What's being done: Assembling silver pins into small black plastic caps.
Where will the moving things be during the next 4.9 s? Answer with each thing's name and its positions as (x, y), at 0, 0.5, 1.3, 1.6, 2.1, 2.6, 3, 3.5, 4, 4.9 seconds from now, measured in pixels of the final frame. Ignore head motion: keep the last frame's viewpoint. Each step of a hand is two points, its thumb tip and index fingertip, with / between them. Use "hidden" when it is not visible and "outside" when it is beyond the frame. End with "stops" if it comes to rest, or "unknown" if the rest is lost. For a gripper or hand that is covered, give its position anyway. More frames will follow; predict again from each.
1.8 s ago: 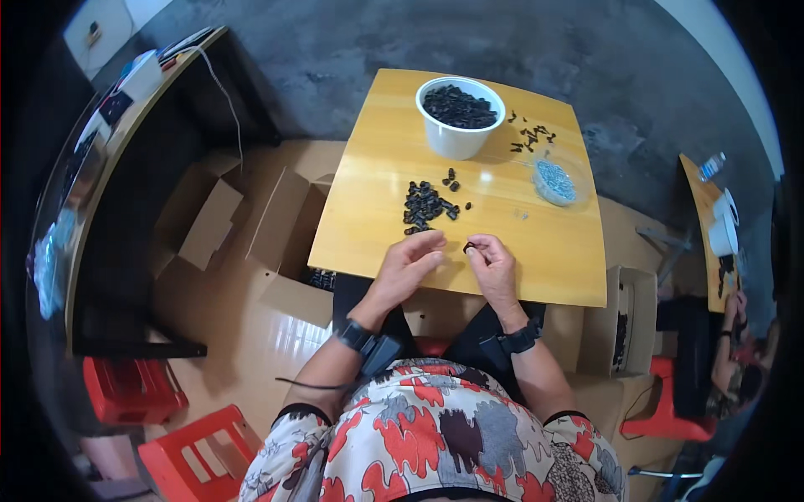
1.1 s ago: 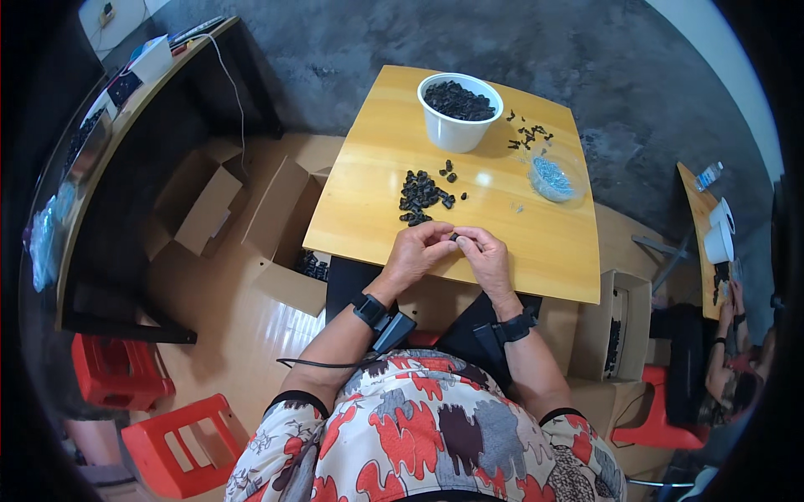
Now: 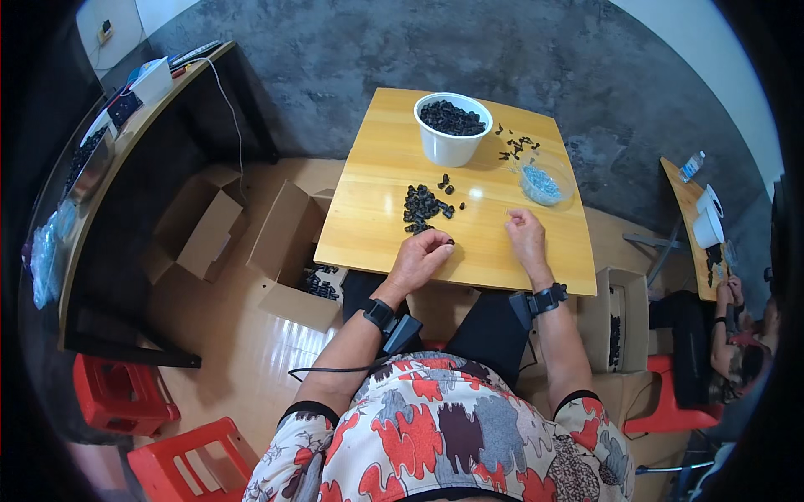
small silver pin: (509, 213) hidden hidden (454, 239) (450, 237) (446, 236) (442, 237) (439, 237) (441, 238) hidden
right hand: (507, 223)/(510, 214) (503, 213)/(508, 209) (478, 231)/(476, 228) (466, 237)/(462, 233) (454, 239)/(451, 235) (458, 240)/(456, 233) (454, 236)/(450, 230) (449, 237)/(447, 234) (449, 236)/(449, 236) (471, 211)/(469, 201)

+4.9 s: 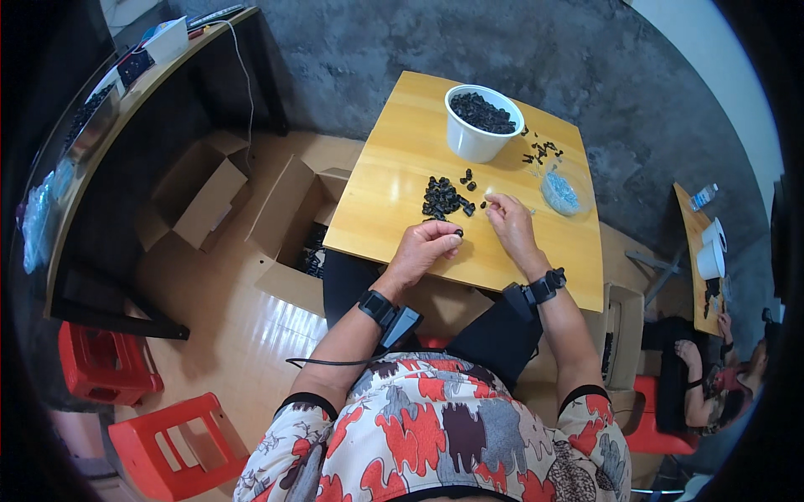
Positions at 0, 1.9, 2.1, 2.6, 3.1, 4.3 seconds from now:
small black plastic cap: (459, 232) (467, 253) stops
small black plastic fitting: (484, 205) (471, 252) (470, 252) (472, 253) (473, 255) (466, 250)
left hand: (456, 239)/(459, 234) (463, 258)/(468, 254) (462, 258)/(466, 251) (465, 259)/(469, 252) (467, 261)/(472, 253) (462, 255)/(468, 257)
right hand: (490, 210)/(489, 199) (477, 251)/(470, 243) (479, 252)/(470, 242) (482, 253)/(472, 242) (481, 254)/(473, 243) (466, 267)/(474, 240)

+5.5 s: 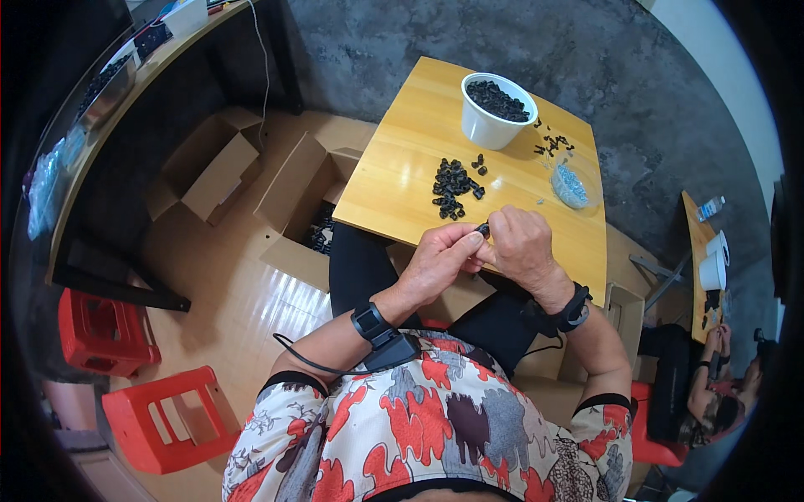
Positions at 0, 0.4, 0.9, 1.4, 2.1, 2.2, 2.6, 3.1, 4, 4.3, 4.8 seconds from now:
left hand: (477, 237)/(489, 237) (473, 235)/(484, 243) (474, 235)/(486, 240) (471, 221)/(483, 228) (478, 226)/(490, 232) (477, 224)/(487, 230) (478, 227)/(486, 226) (478, 235)/(487, 236) unknown
right hand: (471, 242)/(501, 233) (470, 241)/(496, 236) (469, 238)/(494, 237) (468, 224)/(494, 221) (474, 230)/(499, 230) (473, 227)/(496, 226) (480, 235)/(500, 224) (488, 228)/(486, 219) (494, 239)/(486, 228) (488, 238)/(487, 230) (479, 245)/(477, 230)

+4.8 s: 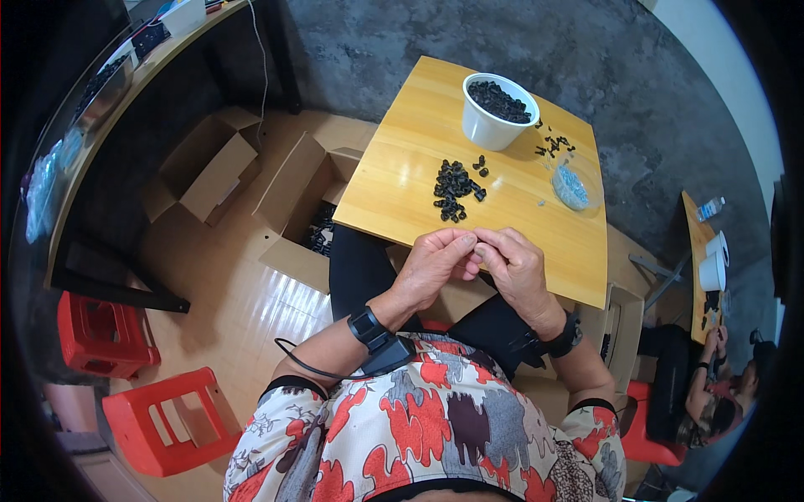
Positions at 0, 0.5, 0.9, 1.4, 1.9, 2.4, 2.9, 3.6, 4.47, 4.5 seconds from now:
small black plastic cap: (478, 238) (477, 237) (474, 237) (475, 238) (478, 246) (476, 246) (476, 250) (475, 248) (321, 210) (315, 208)
small black plastic fitting: (482, 235) (479, 233) (479, 234) (479, 234) (480, 244) (479, 244) (477, 244) (476, 244) (322, 206) (316, 205)
left hand: (471, 239)/(482, 245) (468, 229)/(481, 236) (467, 233)/(477, 241) (467, 228)/(479, 237) (465, 241)/(479, 252) (468, 241)/(480, 251) (470, 243)/(478, 259) (468, 248)/(476, 262) (323, 212)/(328, 217) (316, 210)/(320, 214)
right hand: (480, 248)/(478, 234) (471, 252)/(479, 219) (467, 257)/(477, 222) (468, 249)/(479, 226) (470, 255)/(481, 231) (470, 258)/(484, 241) (468, 262)/(488, 252) (471, 261)/(478, 241) (498, 233)/(500, 231) (502, 229)/(504, 229)

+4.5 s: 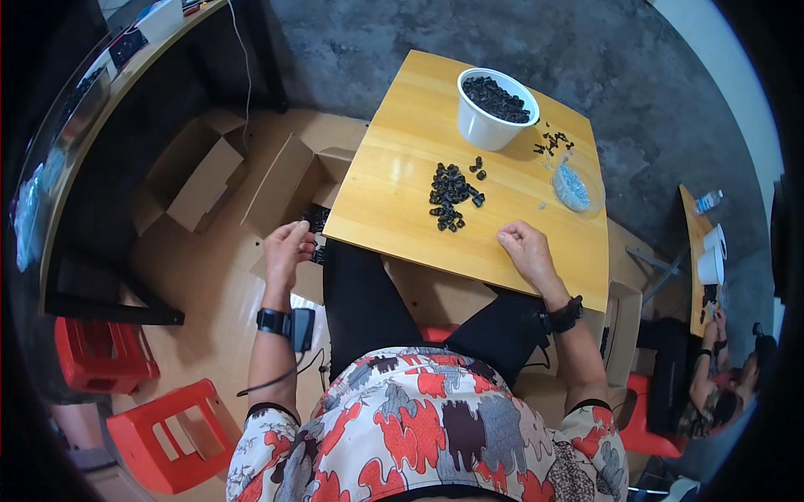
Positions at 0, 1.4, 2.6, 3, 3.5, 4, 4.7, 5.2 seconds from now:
small silver pin: (541, 206) (541, 206) hidden (493, 235) (487, 240) (481, 245) hidden hidden
small black plastic fitting: hidden (482, 198) (482, 198) (482, 198) (482, 198) (482, 198) (470, 197) (489, 236)
left hand: (304, 223)/(309, 226) (469, 237)/(472, 240) (471, 245)/(472, 243) (474, 247)/(474, 243) (474, 251)/(474, 244) unknown
right hand: (500, 236)/(502, 234) (502, 234)/(503, 227) (507, 231)/(508, 225) (495, 236)/(493, 228) (481, 248)/(477, 241) (487, 248)/(485, 244) (476, 203)/(480, 197) (494, 237)/(492, 230)

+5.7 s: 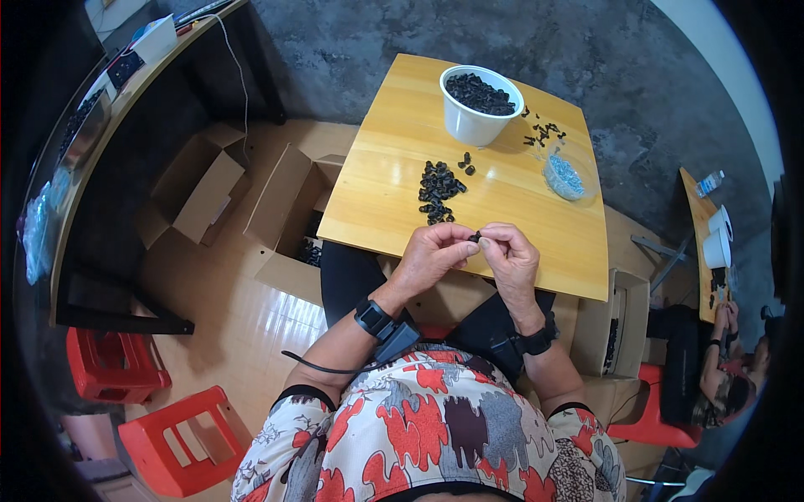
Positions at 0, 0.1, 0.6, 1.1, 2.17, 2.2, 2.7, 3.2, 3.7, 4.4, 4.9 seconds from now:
small black plastic cap: (472, 238) (475, 240) (477, 244) hidden hidden hidden (469, 250) (425, 235) (289, 231) hidden hidden
small black plastic fitting: (479, 235) (480, 235) (481, 240) hidden hidden hidden (473, 246) (426, 230) (287, 227) hidden hidden
left hand: (473, 247)/(475, 240) (475, 247)/(477, 240) (478, 252)/(481, 248) (467, 233)/(475, 234) (469, 244)/(478, 249) (469, 243)/(478, 247) (471, 260)/(468, 269) (427, 241)/(433, 251) (289, 229)/(294, 234) (316, 228)/(314, 218) (346, 227)/(344, 215)
right hand: (482, 239)/(484, 234) (485, 239)/(487, 235) (482, 245)/(485, 239) (467, 257)/(481, 231) (469, 260)/(482, 243) (469, 260)/(482, 243) (464, 269)/(485, 252) (454, 261)/(470, 235) (498, 182)/(501, 166) (489, 177)/(486, 171) (481, 179)/(476, 172)

